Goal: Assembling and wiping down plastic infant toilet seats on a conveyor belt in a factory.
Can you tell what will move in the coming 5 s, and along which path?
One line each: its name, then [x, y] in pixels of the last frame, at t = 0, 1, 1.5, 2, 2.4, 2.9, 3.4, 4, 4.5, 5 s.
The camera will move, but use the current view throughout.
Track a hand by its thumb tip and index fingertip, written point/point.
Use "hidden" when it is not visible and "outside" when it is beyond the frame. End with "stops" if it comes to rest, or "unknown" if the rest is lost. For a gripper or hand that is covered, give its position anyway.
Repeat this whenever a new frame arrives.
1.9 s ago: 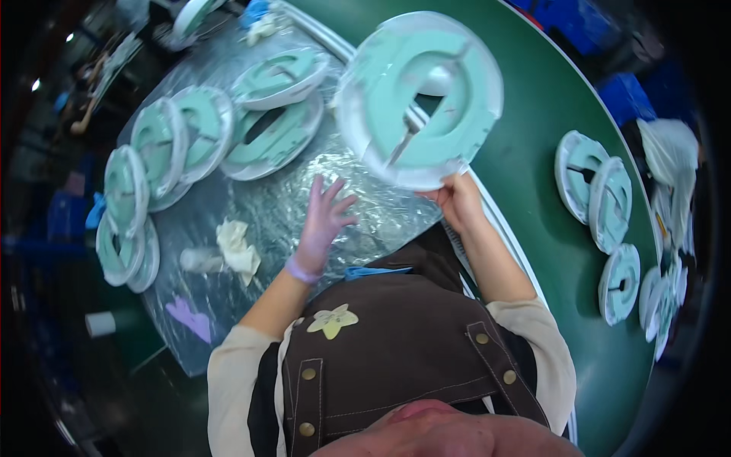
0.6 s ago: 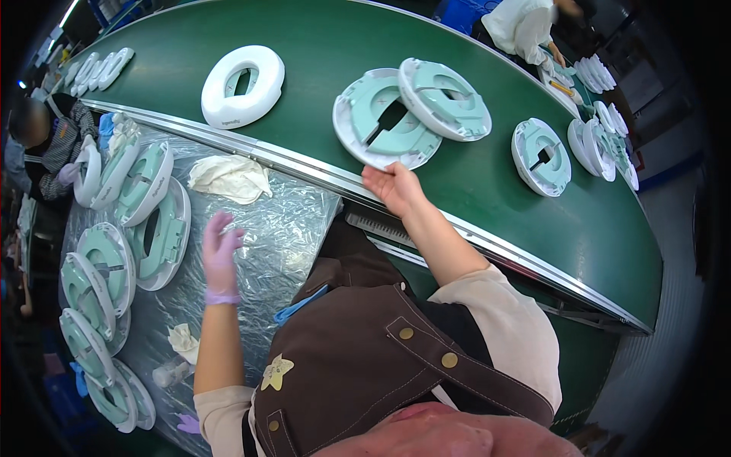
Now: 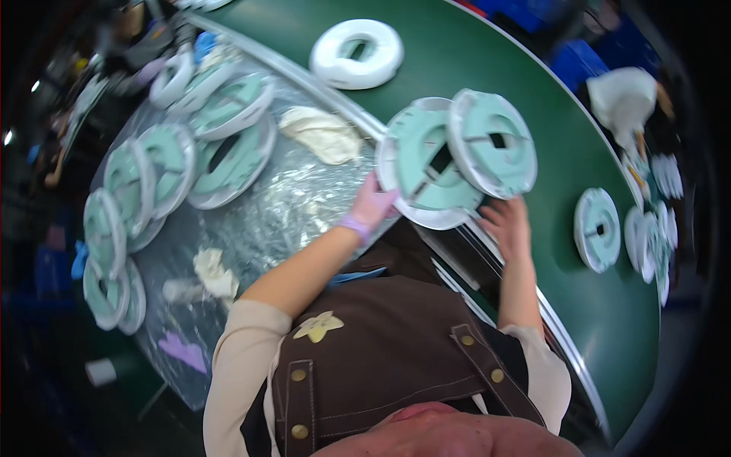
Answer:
white and mint infant toilet seat: [429, 162] [176, 125] [182, 134] stops
white and mint infant toilet seat: [492, 143] [278, 227] [278, 234] [202, 267] [203, 267] [168, 288] [162, 311] [191, 324] [285, 265] [282, 265]
cream wiping cloth: [216, 274] [216, 274] [216, 274] [216, 274] [205, 276] [190, 213] [208, 220] [307, 179] [407, 293] [308, 297]
left hand: [399, 187]/[390, 171] [196, 156]/[197, 152] [317, 216]/[295, 175] [277, 253]/[236, 210] [237, 286]/[229, 273] [220, 218]/[219, 210] [216, 188]/[221, 194] [332, 159]/[328, 146] [399, 289]/[397, 285] [208, 255]/[193, 239]
right hand: [517, 194]/[499, 194] [372, 197]/[367, 180] [336, 215]/[333, 162] [389, 223]/[386, 147] [387, 229]/[376, 151] [371, 239]/[347, 162] [368, 245]/[335, 173] [374, 251]/[342, 177] [356, 217]/[342, 152] [380, 208]/[369, 142]

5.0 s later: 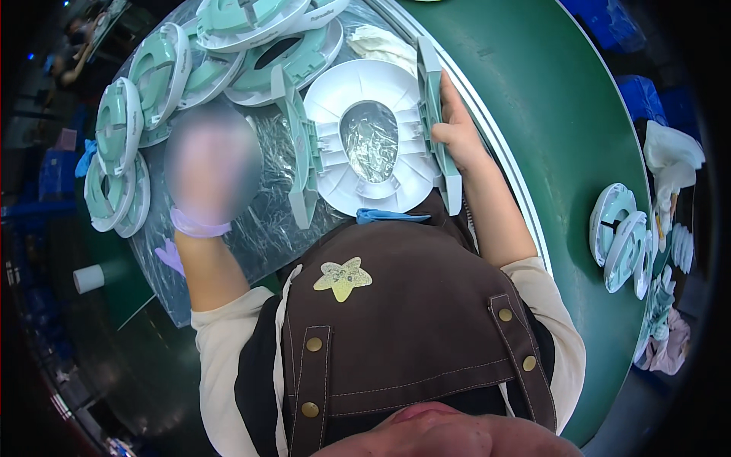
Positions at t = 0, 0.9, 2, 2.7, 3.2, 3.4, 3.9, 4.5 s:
white and mint infant toilet seat: [369, 138] [367, 125] [385, 151] [387, 146] [386, 150] [398, 141] [446, 171] [433, 154]
cream wiping cloth: [358, 204] [231, 193] stops
left hand: [243, 143]/[228, 125] [301, 176]/[288, 161] [342, 104]/[337, 96] [381, 116]/[366, 82] [334, 181]/[333, 144] [349, 167]/[330, 121] [338, 146]/[373, 123] [338, 132]/[358, 114]
right hand: [435, 132]/[435, 68] [447, 168]/[447, 151] [394, 108]/[414, 96] [413, 115]/[409, 90] [441, 153]/[451, 130] [475, 123]/[455, 123] [399, 155]/[397, 118] [445, 124]/[409, 117]

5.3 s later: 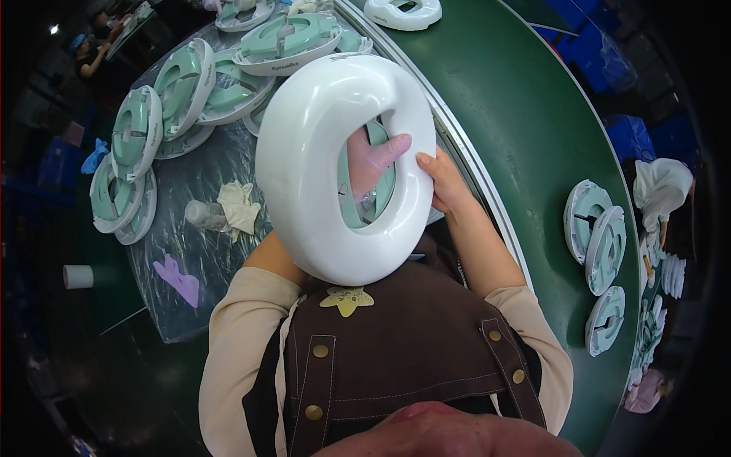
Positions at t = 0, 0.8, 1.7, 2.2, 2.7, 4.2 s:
white and mint infant toilet seat: [347, 169] [379, 177] [376, 178] [387, 182] [363, 184] [520, 94]
cream wiping cloth: [239, 208] [287, 164] [420, 177] [307, 188] hidden [253, 183]
left hand: [408, 141]/[397, 114] [285, 185]/[284, 164] [411, 224]/[426, 194] [305, 211]/[311, 198] [289, 204]/[275, 167] [367, 251]/[371, 237]
right hand: [419, 156]/[402, 138] [417, 200]/[433, 175] [455, 183]/[429, 169] [418, 207]/[435, 178] [394, 215]/[385, 220] [551, 211]/[551, 197]

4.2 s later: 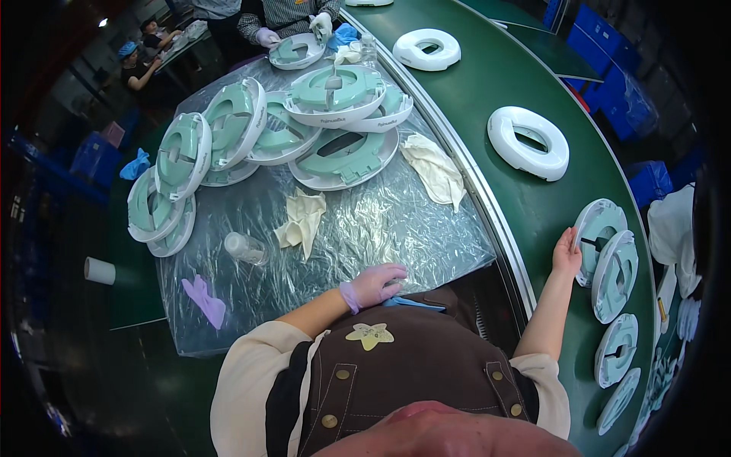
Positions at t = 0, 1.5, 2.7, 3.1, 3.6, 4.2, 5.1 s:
white and mint infant toilet seat: [614, 276] [407, 235] [413, 242] [405, 247] [406, 259] [413, 253] [425, 237]
white and mint infant toilet seat: [596, 239] [596, 258] stops
cream wiping cloth: [300, 221] [300, 221] [301, 185] [336, 192] [455, 209] [295, 205] [294, 252]
left hand: [400, 287]/[405, 275] [399, 231]/[400, 193] [309, 206]/[304, 198] [328, 191]/[323, 181] [425, 201]/[435, 188] [278, 232]/[274, 206] [361, 269]/[356, 260]
right hand: [574, 245]/[573, 231] [409, 241]/[425, 197] [464, 261]/[477, 198] [454, 268]/[460, 202] [445, 275]/[449, 214] [463, 266]/[472, 199] [482, 276]/[499, 265]

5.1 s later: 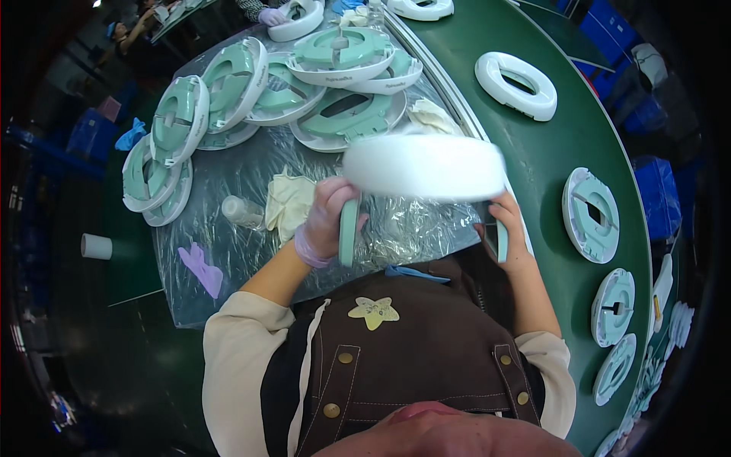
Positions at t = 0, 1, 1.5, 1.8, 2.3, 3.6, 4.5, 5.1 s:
white and mint infant toilet seat: [424, 171] [424, 209] [420, 210] [424, 213] [418, 212] [478, 237] [445, 227] [443, 245]
left hand: [360, 215]/[355, 200] [399, 170]/[397, 151] [398, 144]/[388, 155] [425, 183]/[413, 150] [362, 215]/[370, 186] [418, 214]/[426, 188] [403, 188]/[420, 181] [466, 211]/[480, 201]
right hand: [480, 224]/[496, 209] [443, 173]/[463, 157] [434, 183]/[453, 158] [450, 182]/[460, 163] [470, 240]/[474, 215] [431, 226]/[444, 177] [498, 208]/[488, 188] [496, 233]/[485, 169]

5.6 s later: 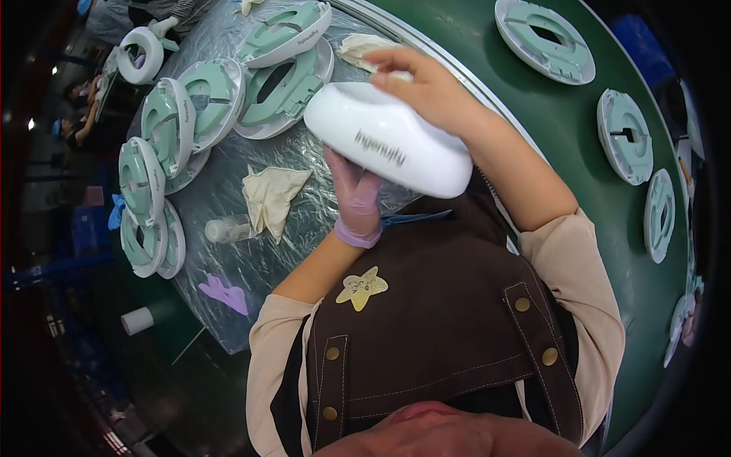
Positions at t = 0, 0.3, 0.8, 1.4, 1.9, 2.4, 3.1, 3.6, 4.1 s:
white and mint infant toilet seat: [388, 137] [388, 151] [404, 152] [418, 10] outside outside stops
white and mint infant toilet seat: [545, 39] [545, 39] [545, 39] [545, 39] [545, 39] [556, 22] [605, 16] [396, 135] [387, 148]
left hand: [380, 162]/[338, 121] [374, 176]/[334, 148] [410, 190]/[366, 142] [386, 181]/[378, 146] [384, 194]/[390, 176] [382, 193]/[389, 180] [381, 191]/[388, 178] [355, 158]/[340, 138] [383, 149]/[371, 102]
right hand: [376, 93]/[363, 67] [381, 145]/[356, 124] [416, 181]/[379, 119] [435, 83]/[409, 11] [418, 30]/[407, 12] [570, 49]/[591, 74] [587, 46]/[615, 61] [458, 133]/[456, 114] [399, 141]/[418, 87]

